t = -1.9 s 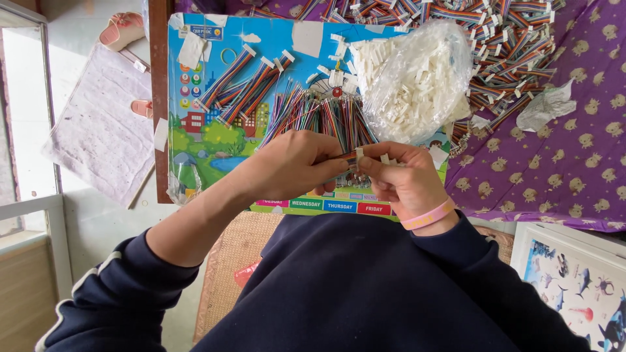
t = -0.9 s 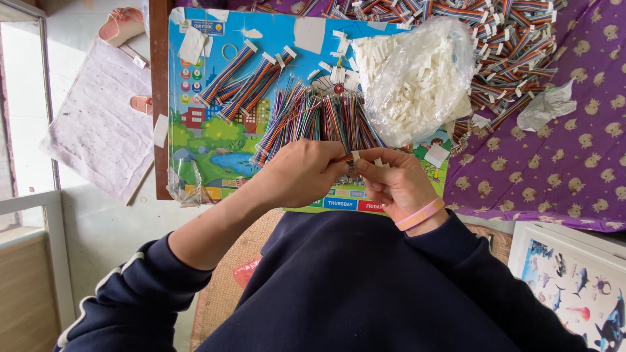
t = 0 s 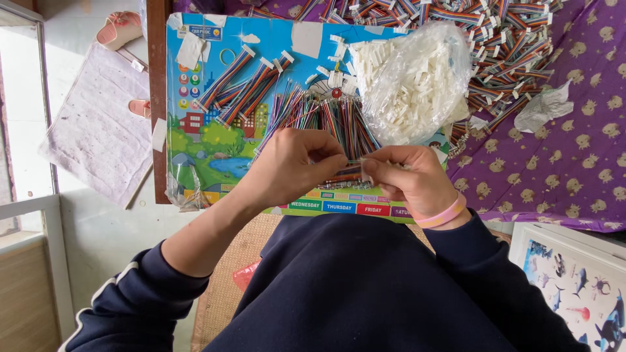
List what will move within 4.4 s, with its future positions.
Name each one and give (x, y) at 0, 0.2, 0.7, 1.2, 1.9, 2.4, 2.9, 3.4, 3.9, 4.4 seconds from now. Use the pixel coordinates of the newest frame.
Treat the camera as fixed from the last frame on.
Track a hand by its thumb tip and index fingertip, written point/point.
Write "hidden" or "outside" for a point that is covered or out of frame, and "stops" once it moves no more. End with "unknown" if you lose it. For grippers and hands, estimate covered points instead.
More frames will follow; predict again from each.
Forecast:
rainbow ribbon cable: (331, 174) (329, 169) (283, 122) (224, 78) stops
rainbow ribbon cable: hidden hidden hidden hidden (359, 104) (347, 123) (340, 143) (332, 186) (323, 185) (312, 187)
small white plastic connector: (365, 169) (362, 165) (300, 103) (247, 50) hidden hidden hidden hidden hidden hidden
left hand: (339, 160)/(340, 166) (345, 161)/(342, 166) (314, 125)/(310, 131) (280, 74)/(279, 62) (360, 142)/(359, 153) (365, 128)/(366, 151) (336, 81)/(353, 89) (379, 149)/(380, 164) (369, 146)/(369, 157) (354, 166)/(356, 174)
right hand: (365, 164)/(358, 162) (362, 161)/(356, 160) (374, 141)/(365, 150) (385, 156)/(395, 153) (362, 169)/(355, 180) (359, 180)/(355, 193) (354, 202)/(345, 206) (381, 122)/(369, 129) (375, 127)/(365, 136) (374, 143)/(365, 135)

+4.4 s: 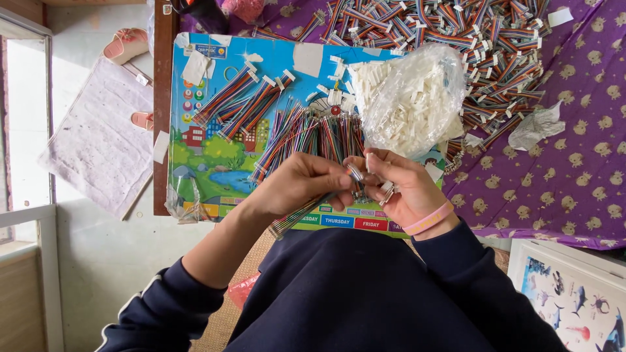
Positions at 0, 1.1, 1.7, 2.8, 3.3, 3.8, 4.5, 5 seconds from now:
rainbow ribbon cable: (311, 203) (310, 210) (304, 211) (307, 207) (318, 199) (331, 180) (308, 174) (243, 101)
small white plastic connector: (370, 156) (366, 192) (362, 192) (359, 187) (359, 181) (357, 174) (363, 170) (292, 86)
left hand: (352, 183)/(354, 191) (354, 209)/(354, 213) (351, 209)/(352, 213) (356, 195)/(355, 208) (354, 186)/(349, 203) (347, 182)/(340, 199) (356, 178)/(347, 181) (288, 85)/(283, 98)
right hand: (371, 162)/(363, 153) (377, 198)/(364, 188) (371, 199)/(362, 186) (362, 194)/(361, 185) (360, 188)/(359, 183) (360, 182)/(357, 174) (371, 175)/(363, 169) (382, 169)/(385, 183)

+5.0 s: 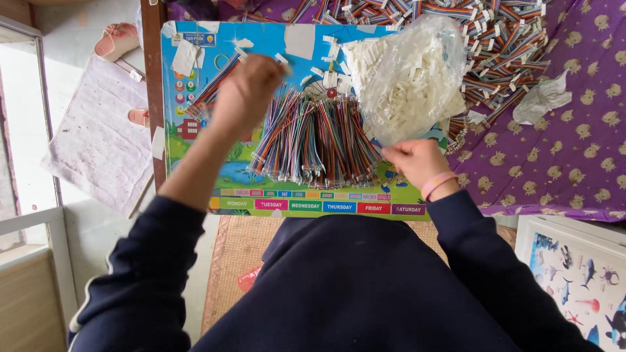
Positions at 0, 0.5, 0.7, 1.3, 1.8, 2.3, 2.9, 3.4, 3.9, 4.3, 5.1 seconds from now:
rainbow ribbon cable: (370, 132) (372, 131) (359, 126) (355, 103) (336, 129) (346, 187) (336, 192) (333, 190) (339, 209) (327, 199) (309, 191)
small white plastic connector: hidden hidden hidden hidden hidden hidden hidden hidden (380, 152) (363, 153) (371, 171)
left hand: (280, 68)/(276, 81) (346, 149)/(346, 158) (370, 145)/(377, 159) (370, 152)/(367, 172) (320, 73)/(338, 81) (387, 153)/(385, 167) (378, 152)/(379, 166) (366, 155)/(371, 161) (377, 192)/(380, 196) (368, 176)/(370, 185) (360, 188)/(361, 193)
right hand: (383, 150)/(386, 164) (395, 150)/(390, 154) (377, 163)/(374, 167) (362, 169)/(368, 185) (359, 180)/(368, 203) (384, 126)/(378, 133) (377, 134)/(370, 139) (391, 132)/(362, 136) (382, 153)/(365, 139) (369, 155)/(360, 149) (378, 177)/(369, 163)

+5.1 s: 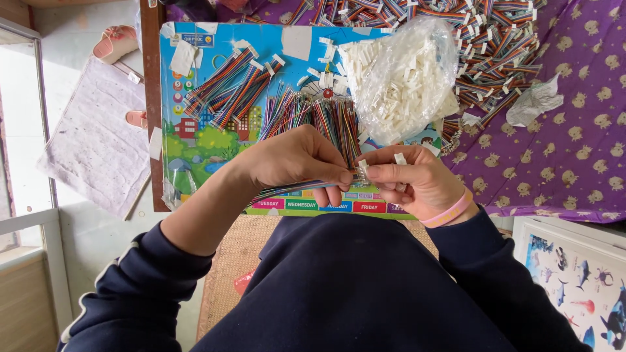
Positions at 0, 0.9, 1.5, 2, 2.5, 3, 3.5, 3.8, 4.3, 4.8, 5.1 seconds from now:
rainbow ribbon cable: (301, 187) (296, 181) (298, 181) (297, 183) (299, 183) (302, 183) (304, 179) (319, 172) (330, 154) (222, 77) (217, 74)
small white plastic connector: (363, 168) (361, 167) (361, 171) (359, 172) (359, 166) (357, 165) (352, 167) (354, 161) (356, 152) (246, 51) hidden
left hand: (351, 183)/(352, 189) (350, 179)/(350, 187) (347, 182)/(351, 190) (348, 184)/(351, 191) (349, 182)/(350, 187) (347, 177)/(347, 185) (336, 172)/(339, 191) (346, 166)/(345, 186) (342, 160)/(338, 178) (243, 59)/(237, 71) (307, 99)/(311, 90)
right hand: (369, 174)/(360, 160) (369, 174)/(361, 159) (368, 176)/(361, 163) (366, 178)/(357, 163) (365, 173)/(356, 162) (361, 172)/(357, 164) (354, 174)/(354, 167) (354, 168)/(353, 163) (355, 159)/(354, 152) (367, 159)/(370, 164) (355, 168)/(363, 175)

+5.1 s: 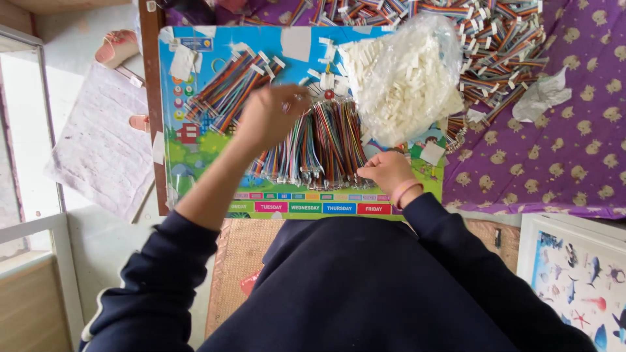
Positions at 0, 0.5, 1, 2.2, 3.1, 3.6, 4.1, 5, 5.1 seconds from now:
rainbow ribbon cable: hidden (344, 140) (344, 130) (343, 182) (337, 190) (337, 193) (335, 195) (318, 190) (317, 193)
left hand: (309, 101)/(312, 92) (337, 156)/(338, 166) (351, 157)/(356, 170) (376, 148)/(373, 153) (373, 148)/(375, 162) (377, 154)/(377, 169) (373, 155)/(370, 173) (361, 166)/(361, 175) (363, 174)/(362, 181)
right hand: (359, 169)/(366, 176) (349, 164)/(364, 165) (356, 164)/(351, 165) (374, 128)/(365, 138) (372, 124)/(368, 139) (372, 123)/(372, 146) (379, 128)/(363, 152) (376, 153)/(364, 134) (376, 161)/(369, 146)

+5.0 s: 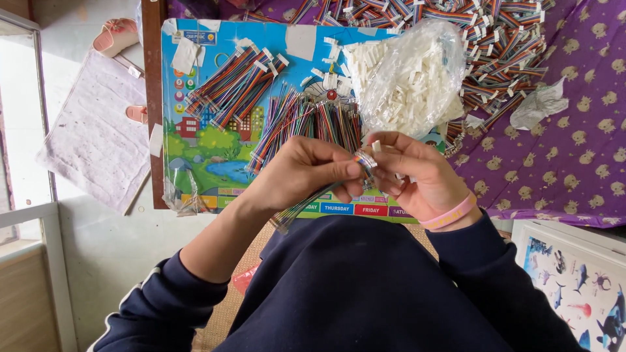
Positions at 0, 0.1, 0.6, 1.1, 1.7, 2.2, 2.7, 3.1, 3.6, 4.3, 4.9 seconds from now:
rainbow ribbon cable: (318, 194) (317, 196) (310, 199) (307, 190) (306, 190) (306, 188) (303, 193) (301, 200) (299, 194) (325, 175) (317, 187)
small white plastic connector: (377, 147) (372, 154) (370, 169) (375, 177) (374, 178) (373, 178) (368, 170) (366, 168) (361, 172) (366, 159) (354, 168)
left hand: (361, 172)/(361, 180) (363, 179)/(362, 186) (360, 195)/(358, 198) (361, 192)/(362, 197) (359, 194)/(359, 199) (358, 191)/(361, 197) (360, 189)/(359, 195) (358, 184)/(356, 196) (356, 185)/(356, 196) (356, 169)/(355, 191) (349, 175)/(334, 198)
right hand: (376, 159)/(365, 139) (376, 166)/(370, 151) (381, 177)/(368, 165) (384, 181)/(372, 168) (381, 184)/(369, 168) (379, 183)/(368, 168) (376, 172)/(367, 162) (371, 172)/(368, 167) (365, 179)/(362, 173) (366, 168)/(366, 161) (357, 172)/(355, 169)

